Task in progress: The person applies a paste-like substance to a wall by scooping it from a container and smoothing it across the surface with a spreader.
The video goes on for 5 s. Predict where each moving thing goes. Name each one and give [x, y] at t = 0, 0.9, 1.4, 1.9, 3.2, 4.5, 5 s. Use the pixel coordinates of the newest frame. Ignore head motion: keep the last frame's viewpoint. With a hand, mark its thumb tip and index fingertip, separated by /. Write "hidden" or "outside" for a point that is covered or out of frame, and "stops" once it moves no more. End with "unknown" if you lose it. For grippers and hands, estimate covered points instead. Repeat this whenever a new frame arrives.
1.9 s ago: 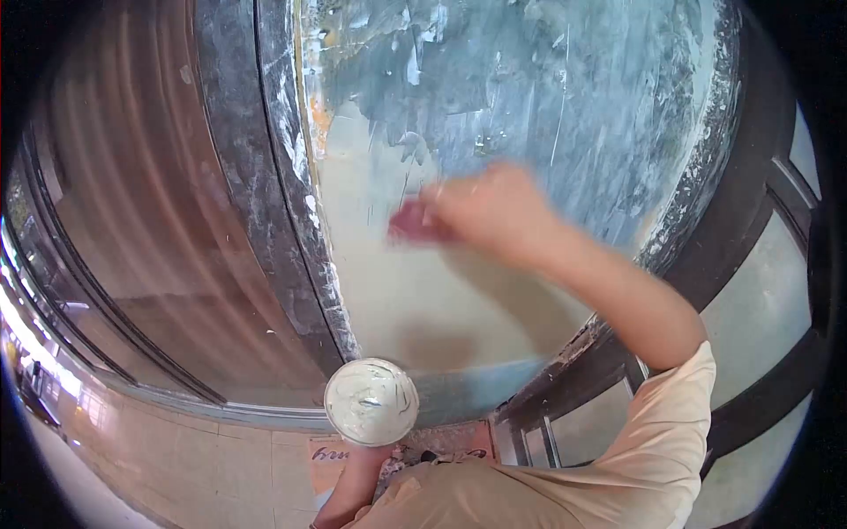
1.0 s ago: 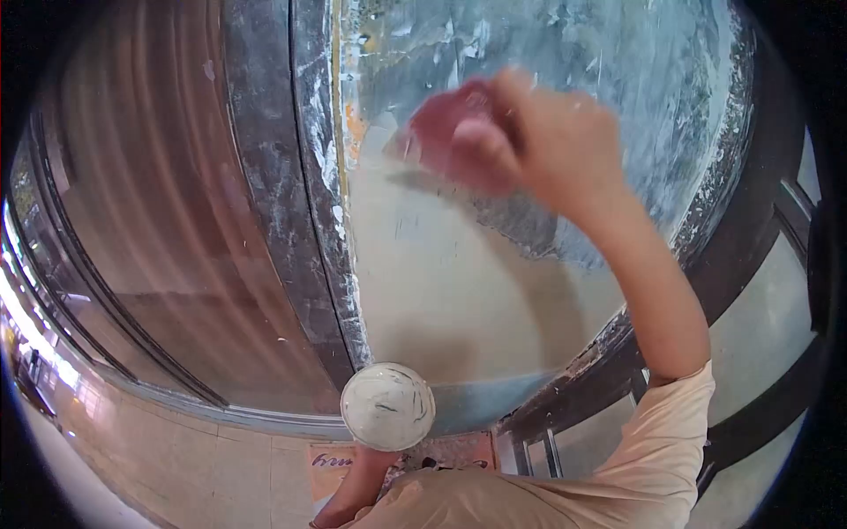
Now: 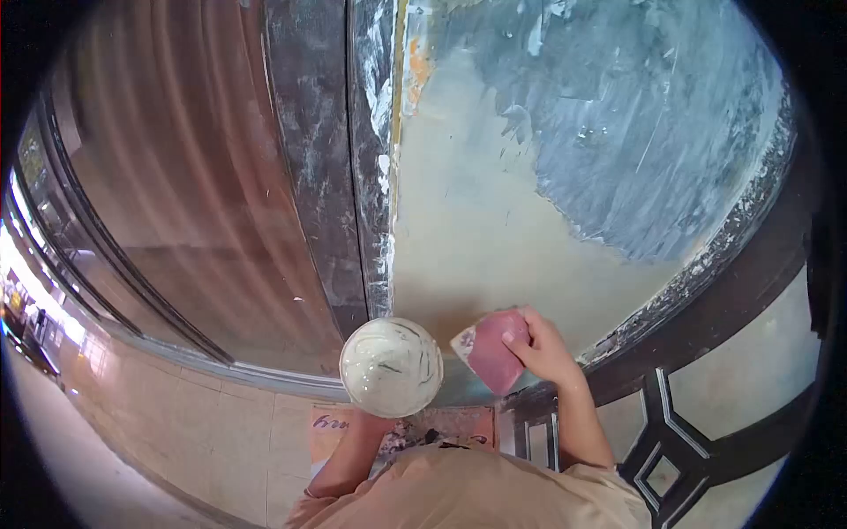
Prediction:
round tub of putty: [390, 368] [479, 379] [517, 392] [535, 389] [499, 377] hidden hidden
red plastic spreader: [492, 349] [524, 352] [551, 359] [625, 321] [622, 294] [587, 333] [600, 277]
left hand: [364, 364]/[397, 348] [470, 373]/[490, 355] [501, 374]/[525, 361] [510, 385]/[537, 369] [477, 364]/[503, 355] unknown
right hand: [506, 338]/[506, 316] [545, 370]/[535, 358] [566, 380]/[560, 369] [631, 337]/[635, 332] [634, 302]/[637, 298] [597, 336]/[592, 336] [611, 295]/[608, 286]

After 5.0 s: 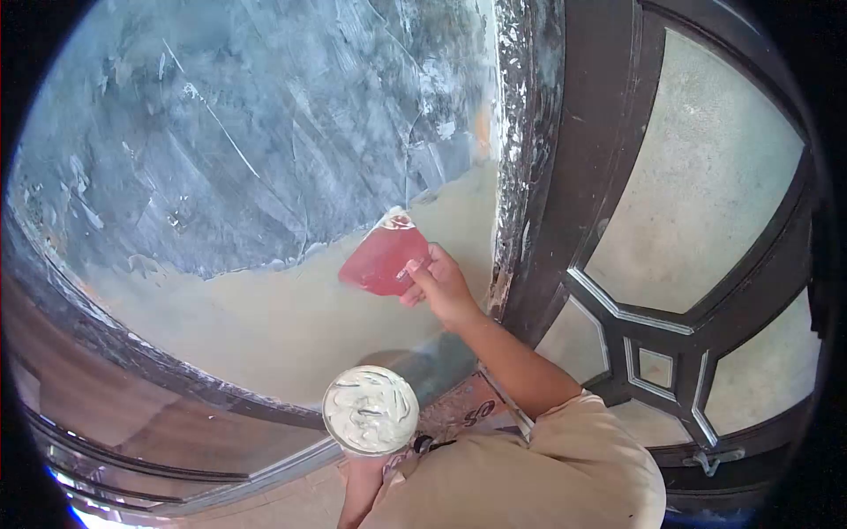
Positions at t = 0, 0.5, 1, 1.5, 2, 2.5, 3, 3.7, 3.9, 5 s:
round tub of putty: hidden hidden [373, 412] [384, 414] [400, 410] [412, 405] [417, 413] [423, 414] [432, 412] [425, 404]
red plastic spreader: [386, 255] [425, 267] [459, 314] [461, 329] [435, 253] [470, 242] [472, 344] [461, 360] [451, 260] [477, 306]
right hand: [409, 265]/[407, 255] [444, 261]/[438, 262] [473, 308]/[470, 312] [470, 327]/[470, 328] [453, 255]/[447, 254] [493, 241]/[484, 243] [484, 342]/[481, 348] [474, 352]/[469, 355] [472, 263]/[463, 266] [497, 308]/[499, 313]

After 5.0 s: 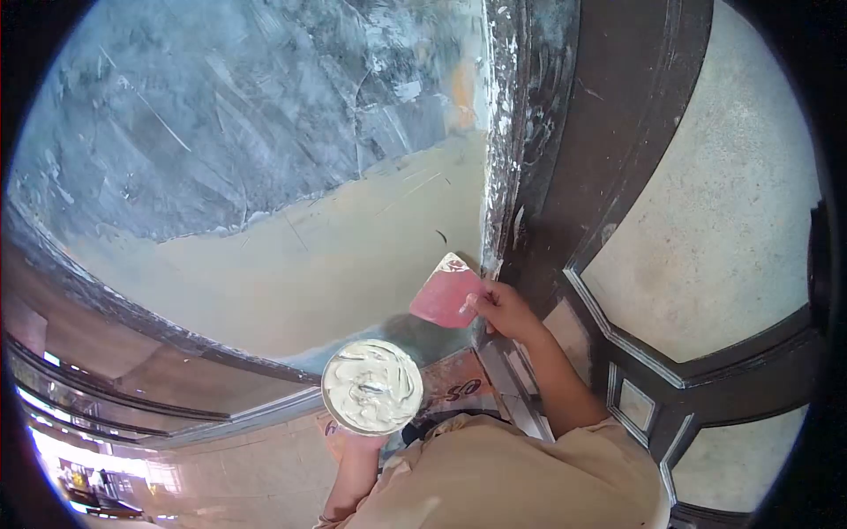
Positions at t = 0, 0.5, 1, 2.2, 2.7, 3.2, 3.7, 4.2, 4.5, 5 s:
round tub of putty: [372, 386] [372, 388] [366, 380] [357, 375] [374, 374] [371, 377] [373, 376] [328, 390] [308, 393] [298, 394]
red plastic spreader: [447, 292] [455, 312] [451, 313] [457, 329] [444, 289] [460, 322] [436, 307] [405, 229] [378, 280] [318, 277]
left hand: [342, 383]/[372, 362] [331, 389]/[361, 364] [331, 376]/[364, 355] [329, 374]/[360, 354] [343, 369]/[375, 351] [340, 374]/[369, 352] [341, 374]/[370, 351] [301, 385]/[324, 360] [295, 404]/[303, 366] [271, 391]/[292, 368]
right hand: [469, 299]/[472, 304] [467, 308]/[464, 316] [463, 310]/[462, 316] [466, 325]/[464, 330] [454, 282]/[457, 283] [471, 324]/[474, 319] [454, 307]/[454, 300] [432, 219]/[438, 206] [388, 280]/[390, 268] [337, 266]/[335, 256]

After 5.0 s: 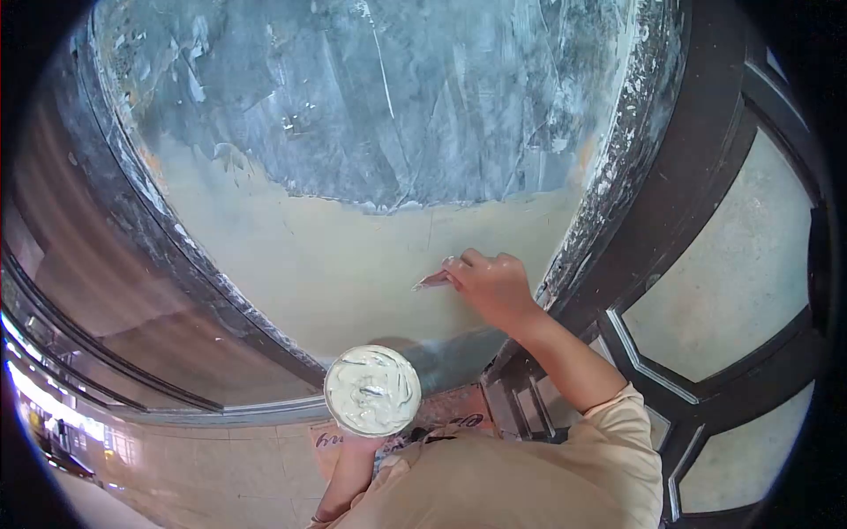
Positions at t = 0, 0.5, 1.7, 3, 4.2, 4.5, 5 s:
round tub of putty: [372, 391] [367, 391] [337, 402] [335, 397] [385, 388] [390, 389] [405, 386]
red plastic spreader: [438, 278] [431, 272] [377, 309] [413, 259] [527, 255] [519, 276] [524, 270]
left hand: [340, 386]/[370, 364] [339, 384]/[367, 364] [315, 407]/[338, 383] [318, 394]/[339, 373] [351, 378]/[387, 364] [357, 382]/[394, 366] [375, 378]/[412, 362]
right hand: [459, 271]/[460, 261] [455, 268]/[453, 253] [391, 310]/[394, 301] [435, 256]/[443, 252] [546, 258]/[540, 257] [535, 274]/[528, 282] [540, 271]/[535, 273]

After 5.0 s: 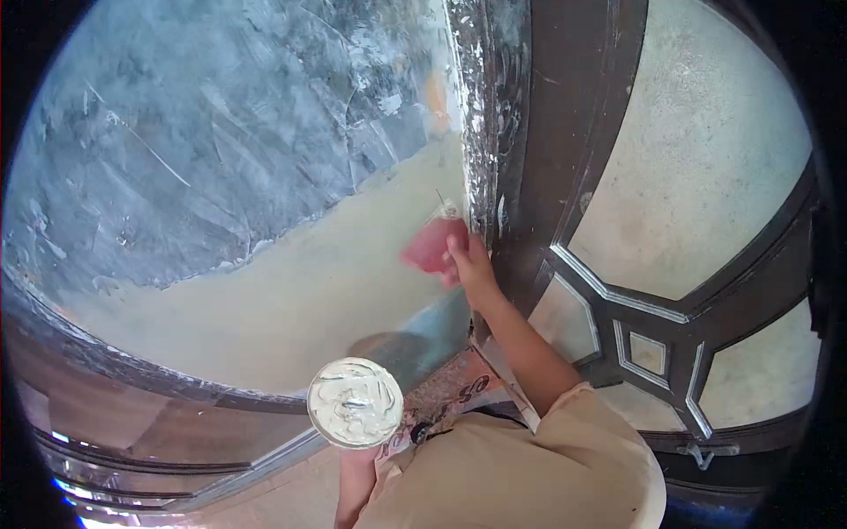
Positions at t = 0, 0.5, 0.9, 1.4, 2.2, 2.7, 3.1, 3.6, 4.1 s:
round tub of putty: [355, 403] [365, 399] [377, 395] [393, 397] [396, 405] [401, 407] [394, 413] [383, 418] [394, 403]
red plastic spreader: [435, 242] [452, 282] [453, 294] [449, 286] [458, 315] [448, 308] [414, 326] [435, 332] [456, 311]
left hand: [324, 405]/[352, 378] [332, 401]/[358, 374] [349, 400]/[372, 373] [363, 413]/[382, 382] [364, 414]/[383, 384] [371, 415]/[393, 388] [365, 420]/[388, 391] [356, 427]/[374, 398] [366, 408]/[387, 381]
right hand: [452, 237]/[451, 239] [464, 279]/[464, 281] [463, 293]/[466, 288] [458, 284]/[460, 282] [468, 319]/[468, 320] [455, 307]/[454, 312] [424, 320]/[427, 318] [441, 330]/[447, 329] [464, 306]/[466, 314]

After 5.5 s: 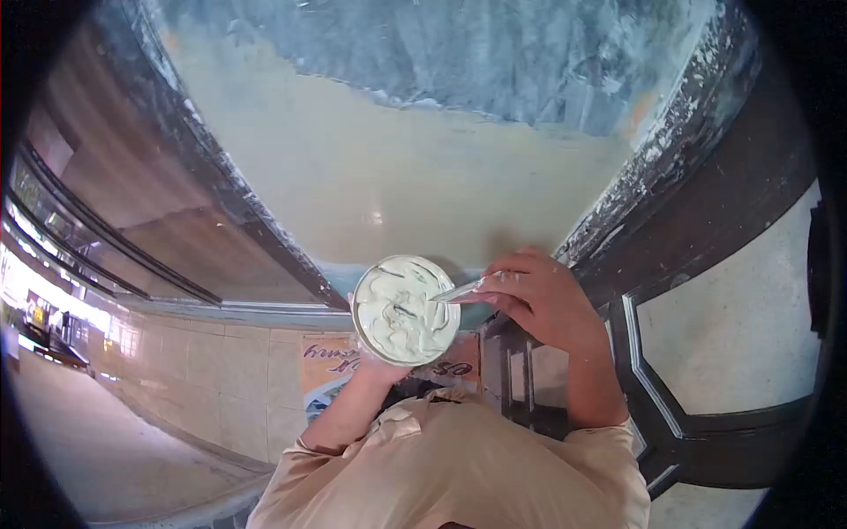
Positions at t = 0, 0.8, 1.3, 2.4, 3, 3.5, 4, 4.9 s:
round tub of putty: [405, 311] [339, 291] [316, 286] [308, 280] hidden hidden hidden [336, 294]
red plastic spreader: [466, 291] [356, 290] [371, 260] [476, 160] [495, 166] [550, 188] [570, 203] [535, 160]
left hand: [355, 298]/[405, 277] [299, 282]/[348, 257] [270, 277]/[312, 248] [274, 266]/[316, 246] unknown
right hand: [495, 301]/[489, 288] [394, 315]/[366, 300] [403, 268]/[395, 254] [484, 155]/[507, 150] [504, 170]/[524, 169] [561, 192]/[579, 197] [578, 203]/[593, 205] [540, 164]/[564, 165]

